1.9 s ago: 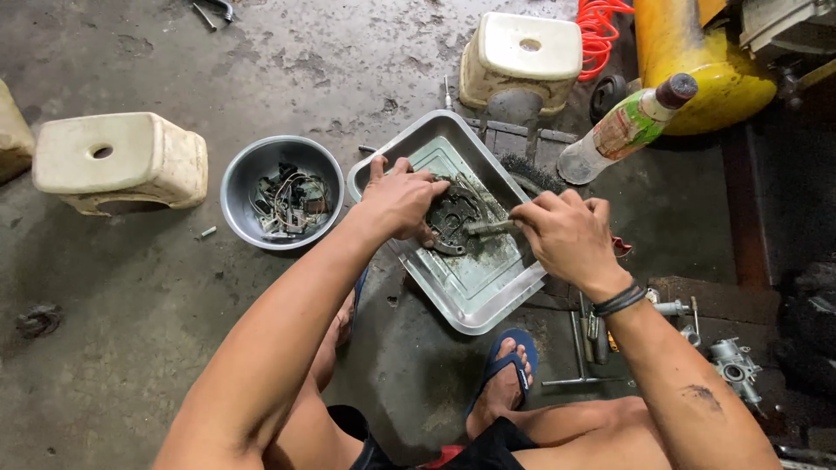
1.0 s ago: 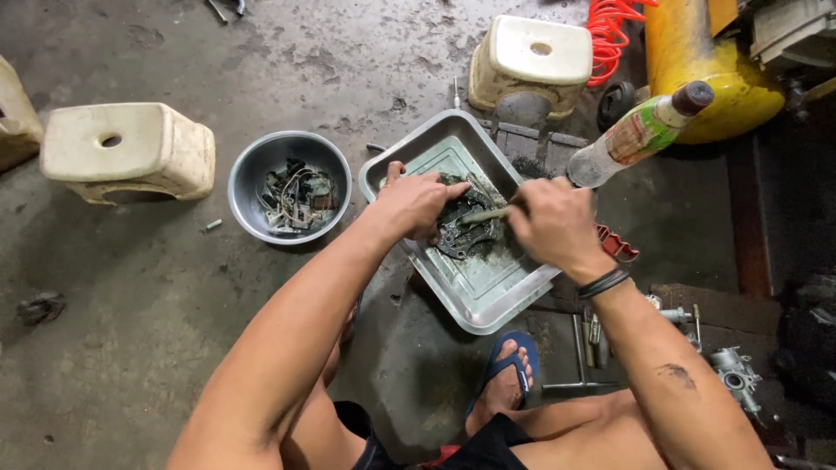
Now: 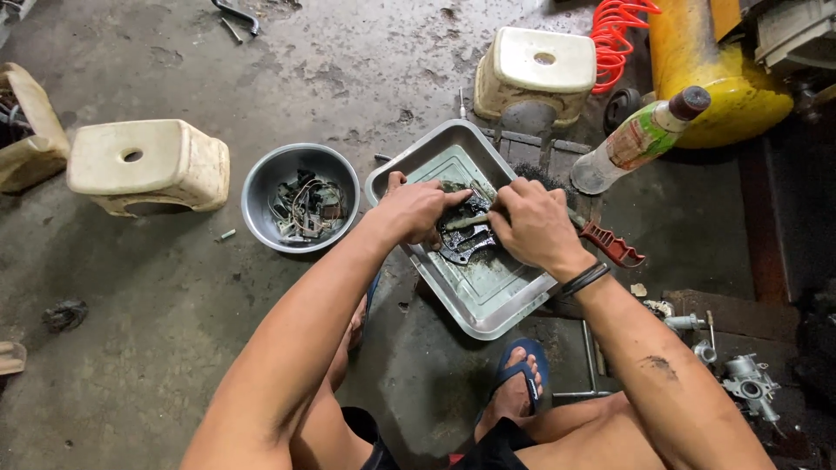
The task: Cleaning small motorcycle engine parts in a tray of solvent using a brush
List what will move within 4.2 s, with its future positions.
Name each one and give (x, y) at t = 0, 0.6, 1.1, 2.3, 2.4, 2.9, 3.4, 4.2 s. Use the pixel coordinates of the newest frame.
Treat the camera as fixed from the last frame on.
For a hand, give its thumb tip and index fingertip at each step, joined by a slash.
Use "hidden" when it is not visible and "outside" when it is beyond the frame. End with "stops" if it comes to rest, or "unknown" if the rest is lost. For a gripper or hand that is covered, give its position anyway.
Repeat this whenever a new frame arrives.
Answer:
small dirty white brush: (475, 221) (475, 232) (480, 230) (482, 227) (485, 234) (492, 231) (487, 234) (493, 235)
left hand: (437, 250)/(468, 195) (436, 247)/(471, 194) (445, 234)/(481, 192) (447, 218)/(465, 190) stops
right hand: (491, 218)/(500, 212) (491, 225)/(497, 222) (498, 225)/(503, 217) (502, 226)/(507, 218) (501, 230)/(508, 223) (508, 226)/(516, 220) stops

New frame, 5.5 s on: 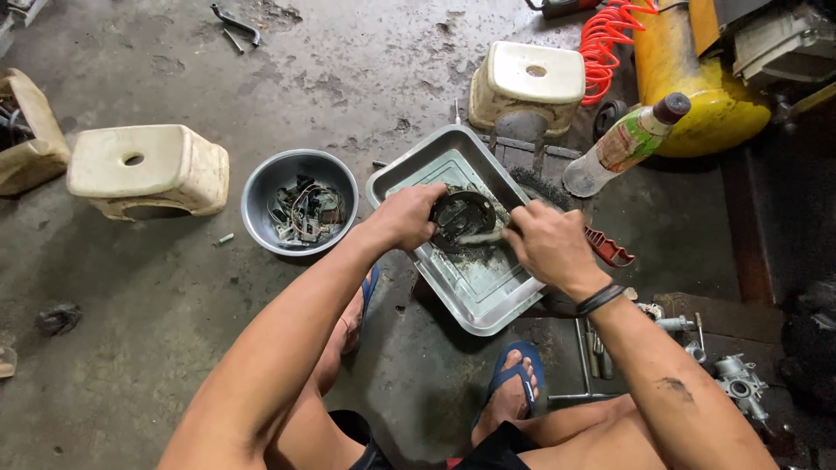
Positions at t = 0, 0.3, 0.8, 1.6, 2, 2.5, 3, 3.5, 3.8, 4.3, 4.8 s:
round black metal engine plate: (462, 221) (463, 221) (464, 221) (446, 192) (448, 218) (467, 211) (469, 211) (472, 211) stops
small dirty white brush: (489, 238) (488, 231) (482, 235) (480, 223) (518, 218) (511, 214) (500, 222) (488, 223) (499, 225) stops
left hand: (437, 226)/(446, 198) (436, 226)/(446, 198) (438, 229)/(446, 199) (421, 197)/(431, 171) (439, 205)/(446, 191) (466, 198)/(476, 190) (464, 199)/(477, 188) (463, 196)/(479, 189) (462, 197)/(478, 190) (470, 206)/(485, 190) (452, 202)/(478, 183)
right hand: (507, 235)/(518, 229) (506, 229)/(518, 223) (499, 234)/(511, 226) (490, 224)/(503, 220) (543, 223)/(551, 217) (529, 214)/(534, 207) (514, 218)/(519, 212) (504, 215)/(511, 211) (517, 218)/(527, 213) (517, 223)/(529, 218) (515, 227)/(528, 221)

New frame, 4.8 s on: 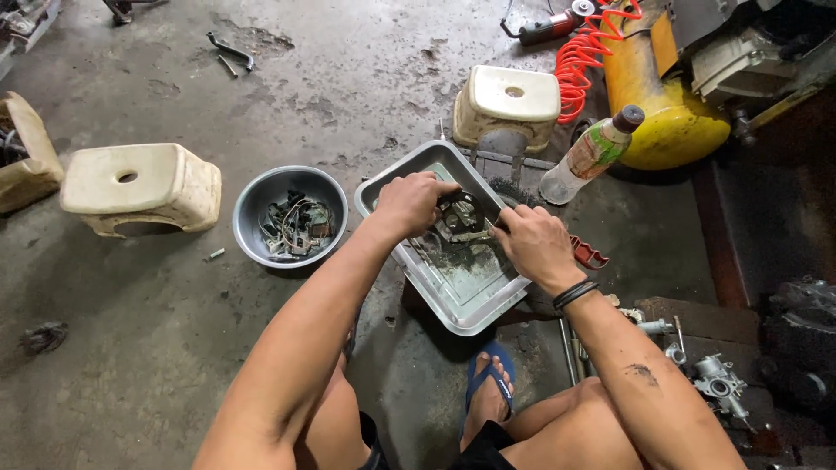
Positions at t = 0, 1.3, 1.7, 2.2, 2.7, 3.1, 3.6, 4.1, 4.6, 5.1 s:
right hand: (496, 232)/(508, 226) (481, 242)/(487, 234) (493, 234)/(500, 228) (496, 234)/(504, 229) (498, 235)/(507, 226) (486, 235)/(495, 234) (481, 233)/(489, 234) (499, 231)/(510, 229) (505, 225)/(516, 222) (503, 224)/(513, 223)

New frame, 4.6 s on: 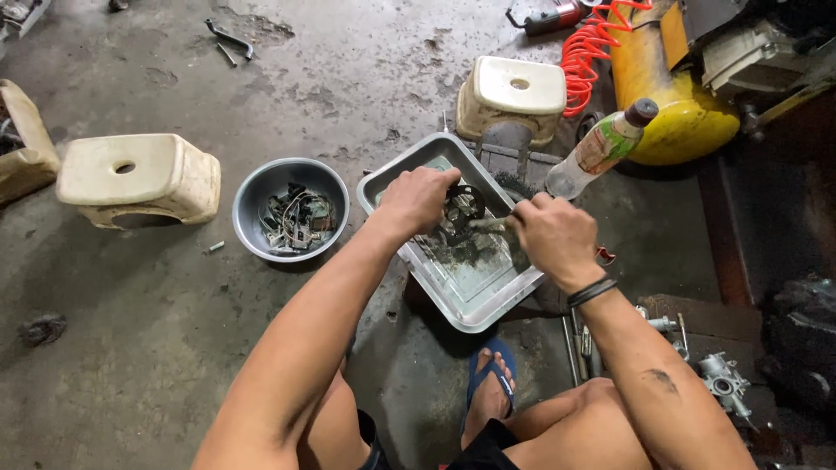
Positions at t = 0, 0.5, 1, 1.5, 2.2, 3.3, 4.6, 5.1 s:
round black metal engine plate: (458, 211) (458, 211) (459, 213) (461, 217) (459, 213) (442, 218) (448, 242) (451, 239)
small dirty white brush: (496, 223) (494, 221) (485, 234) (491, 228) (497, 243) (483, 226) (459, 240) (483, 249)
left hand: (434, 202)/(460, 181) (435, 204)/(456, 184) (435, 202)/(454, 184) (437, 204)/(459, 191) (450, 200)/(453, 181) (431, 215)/(436, 202) (428, 232)/(422, 226) (436, 233)/(426, 224)
right hand: (511, 220)/(522, 218) (509, 219)/(519, 219) (498, 231)/(504, 228) (509, 222)/(518, 217) (509, 235)/(514, 230) (505, 232)/(496, 219) (484, 267)/(466, 243) (511, 273)/(492, 251)

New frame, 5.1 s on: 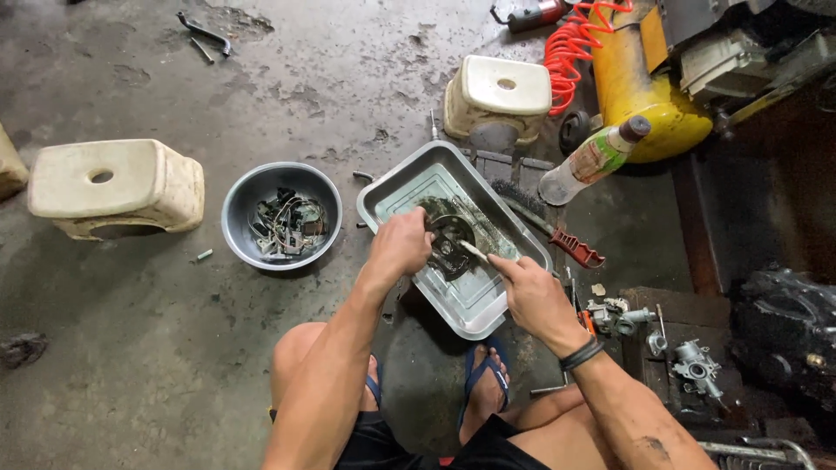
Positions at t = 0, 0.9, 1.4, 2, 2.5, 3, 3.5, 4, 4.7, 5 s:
round black metal engine plate: (449, 247) (469, 246) (473, 246) (478, 247) (466, 234) (468, 229) (467, 224) (473, 216) stops
small dirty white brush: (481, 256) (482, 247) (489, 249) (493, 249) (483, 241) (479, 239) (501, 237) (497, 240) (507, 230) (499, 240)
left hand: (435, 242)/(425, 233) (455, 250)/(453, 242) (454, 253)/(457, 242) (465, 255)/(462, 245) (450, 237)/(450, 229) (447, 230)/(455, 224) (449, 212)/(455, 211) (464, 197)/(464, 200) stops
right hand: (509, 279)/(490, 257) (514, 263)/(486, 248) (525, 271)/(501, 256) (512, 265)/(501, 255) (506, 262)/(493, 248) (498, 265)/(484, 244) (519, 256)/(511, 234) (513, 253)/(510, 242) (525, 245)/(519, 229) (516, 253)/(511, 239)

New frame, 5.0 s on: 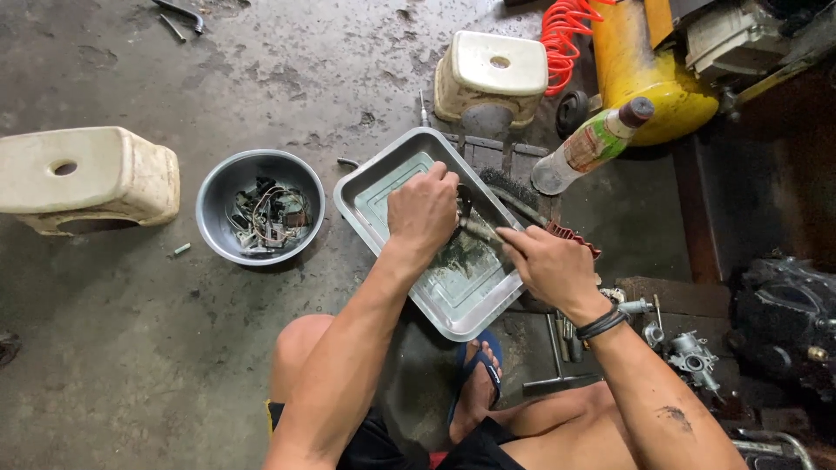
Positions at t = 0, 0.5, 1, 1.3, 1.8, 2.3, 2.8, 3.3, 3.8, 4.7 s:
round black metal engine plate: (460, 211) (460, 215) (462, 216) (463, 217) (462, 219) (463, 218) (440, 204) (392, 169) (387, 169) (416, 184)
small dirty white brush: (486, 234) (491, 218) (484, 214) (483, 217) (487, 223) (490, 219) (500, 221) (447, 214) (443, 198) (456, 254)
left hand: (445, 189)/(448, 193) (450, 193)/(448, 194) (454, 190)/(453, 193) (454, 192)/(454, 194) (452, 189)/(453, 192) (454, 191)/(455, 194) (439, 184)/(434, 180) (379, 154)/(377, 144) (374, 155)/(373, 146) (413, 169)/(412, 165)
right hand: (504, 248)/(500, 233) (511, 234)/(504, 216) (504, 228)/(497, 215) (500, 227)/(492, 215) (503, 233)/(499, 223) (506, 229)/(501, 217) (519, 237)/(520, 221) (464, 230)/(465, 219) (460, 205)/(456, 196) (475, 252)/(472, 250)

